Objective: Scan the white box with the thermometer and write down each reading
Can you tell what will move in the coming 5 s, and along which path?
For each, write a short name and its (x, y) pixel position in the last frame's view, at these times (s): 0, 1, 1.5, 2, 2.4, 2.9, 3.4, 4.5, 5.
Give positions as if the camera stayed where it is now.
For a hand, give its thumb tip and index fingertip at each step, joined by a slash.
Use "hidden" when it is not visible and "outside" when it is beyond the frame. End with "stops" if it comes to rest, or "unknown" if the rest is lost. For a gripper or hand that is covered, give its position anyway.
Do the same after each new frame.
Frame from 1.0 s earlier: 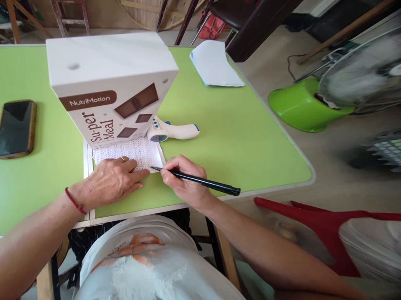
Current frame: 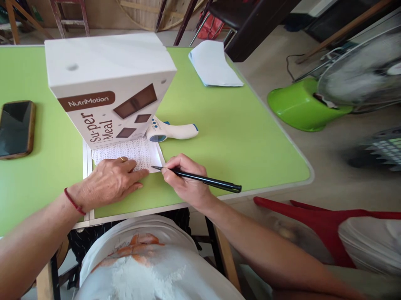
white NutriMotion box: (112, 94) (112, 94) (112, 94) (110, 98) (110, 111) (125, 127) (124, 126) (121, 123) (121, 123)
white and blue infrared thermometer: (168, 131) (168, 131) (168, 131) (162, 130) (163, 132) (262, 65) (162, 155) (146, 155) (146, 154)
black pen: (199, 178) (168, 168) (156, 159) (161, 159) stops
left hand: (141, 184)/(144, 174) (141, 184)/(142, 174) (97, 130)/(57, 109) (110, 134)/(92, 104) (106, 138)/(94, 115) (113, 144)/(104, 117) stops
right hand: (164, 169)/(169, 174) (179, 155)/(171, 154) (178, 147)/(171, 146) (169, 141)/(159, 125) (164, 141)/(157, 132) (207, 110)/(203, 99) (145, 173)/(144, 168) (126, 169)/(129, 170) (125, 170)/(129, 165)

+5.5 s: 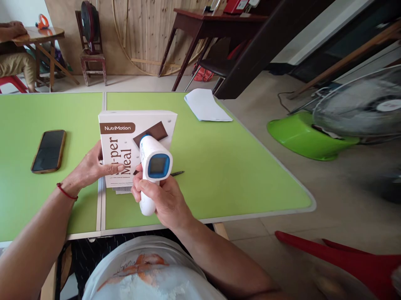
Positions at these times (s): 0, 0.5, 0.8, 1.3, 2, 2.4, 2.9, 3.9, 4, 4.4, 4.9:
white NutriMotion box: (134, 147) (121, 128) (125, 130) (127, 125) stops
white and blue infrared thermometer: (153, 169) (187, 137) (170, 152) (168, 155) (174, 156) stops
black pen: (175, 174) (175, 174) (175, 174) (175, 174) (228, 177) (199, 195) (194, 198) (197, 199) stops
left hand: (125, 170)/(121, 145) (118, 155)/(107, 130) (119, 153)/(107, 130) (114, 150)/(83, 121) (147, 199)/(151, 191) stops
right hand: (136, 180)/(140, 182) (170, 162)/(171, 149) (169, 162)/(170, 148) (173, 162)/(169, 152) (186, 176)/(190, 176) (168, 192)/(172, 193) (165, 192)/(170, 197) (166, 192)/(172, 197) stops

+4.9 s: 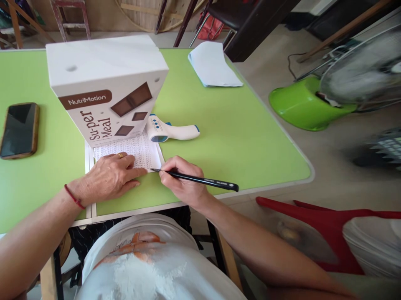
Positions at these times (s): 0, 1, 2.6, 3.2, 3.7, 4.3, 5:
white NutriMotion box: (109, 92) (109, 92) (109, 92) (110, 97) (113, 105) (122, 126) (121, 124)
white and blue infrared thermometer: (169, 132) (169, 132) (169, 132) (169, 132) (170, 122) hidden (133, 153)
black pen: (196, 179) (198, 178) (198, 164) (159, 156) (170, 156) stops
left hand: (139, 181)/(145, 172) (138, 181)/(144, 172) (139, 181)/(142, 173) (104, 128)/(80, 96) (102, 131)/(87, 108) (109, 144)/(98, 119) (108, 140)/(104, 118)
right hand: (162, 172)/(168, 178) (163, 171)/(167, 175) (179, 156)/(175, 156) (183, 147)/(175, 143) (176, 135)/(173, 121) (138, 184)/(138, 162) (119, 169)/(122, 155)

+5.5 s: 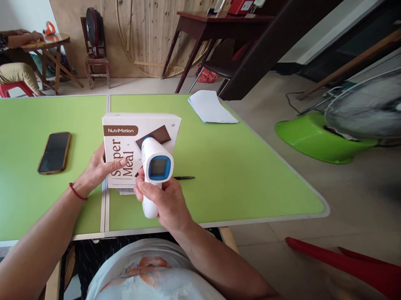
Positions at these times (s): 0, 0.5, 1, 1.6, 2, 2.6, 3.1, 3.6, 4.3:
white NutriMotion box: (138, 150) (137, 149) (138, 149) (133, 140) (130, 133) (130, 126) stops
white and blue infrared thermometer: (154, 172) (153, 172) (153, 172) (163, 165) (169, 157) (175, 156) stops
black pen: (179, 178) (179, 178) (179, 178) (179, 178) (179, 178) (179, 178) (183, 170) (208, 197) (199, 202)
left hand: (128, 161)/(125, 144) (127, 161)/(125, 144) (127, 164)/(124, 147) (123, 160)/(118, 138) (123, 155)/(110, 130) (116, 153)/(95, 133) (149, 194)/(150, 192) (150, 195)/(155, 193) (150, 196)/(155, 193)
right hand: (137, 185)/(139, 179) (134, 183)/(138, 181) (134, 183)/(137, 178) (152, 181)/(157, 171) (175, 163)/(170, 150) (176, 164)/(171, 159) (188, 175)/(187, 176) (175, 194)/(178, 195) (169, 195)/(170, 199)

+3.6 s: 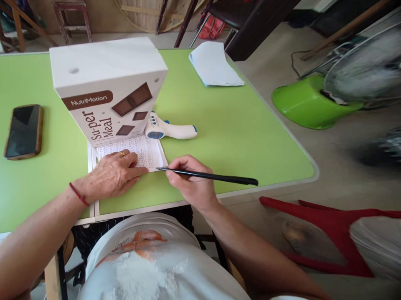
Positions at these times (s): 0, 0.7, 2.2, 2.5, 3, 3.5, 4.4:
black pen: (208, 176) (195, 181) (198, 181) (198, 182) (200, 180) (202, 181) (180, 171)
right hand: (167, 172)/(170, 172) (160, 173)/(161, 177) (162, 172)/(164, 177) (162, 173)/(165, 179) (164, 172)/(166, 177) (166, 172)/(167, 177) (186, 158)/(179, 155)

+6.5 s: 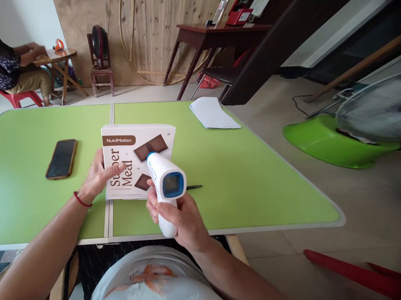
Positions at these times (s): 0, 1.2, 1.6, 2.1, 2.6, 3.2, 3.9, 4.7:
white NutriMotion box: (136, 162) (138, 162) (138, 162) (138, 162) (134, 158) (126, 134) (141, 128) (141, 128)
white and blue infrared thermometer: (167, 189) (153, 185) (154, 184) (152, 186) (167, 176) (170, 148) (178, 153) (178, 153)
black pen: (192, 187) (192, 187) (192, 187) (192, 187) (192, 187) (192, 187) (192, 187) (214, 157)
left hand: (124, 166)/(123, 152) (128, 168)/(125, 149) (128, 169)/(126, 150) (130, 181)/(130, 162) (127, 173)/(126, 149) (126, 157)/(111, 132) (130, 159)/(104, 125) (159, 218)/(164, 184)
right hand: (156, 205)/(151, 199) (141, 191)/(144, 198) (141, 191)/(144, 197) (142, 192)/(139, 190) (160, 188)/(159, 182) (172, 156)/(169, 143) (185, 184)/(180, 172) (198, 165)/(191, 162)

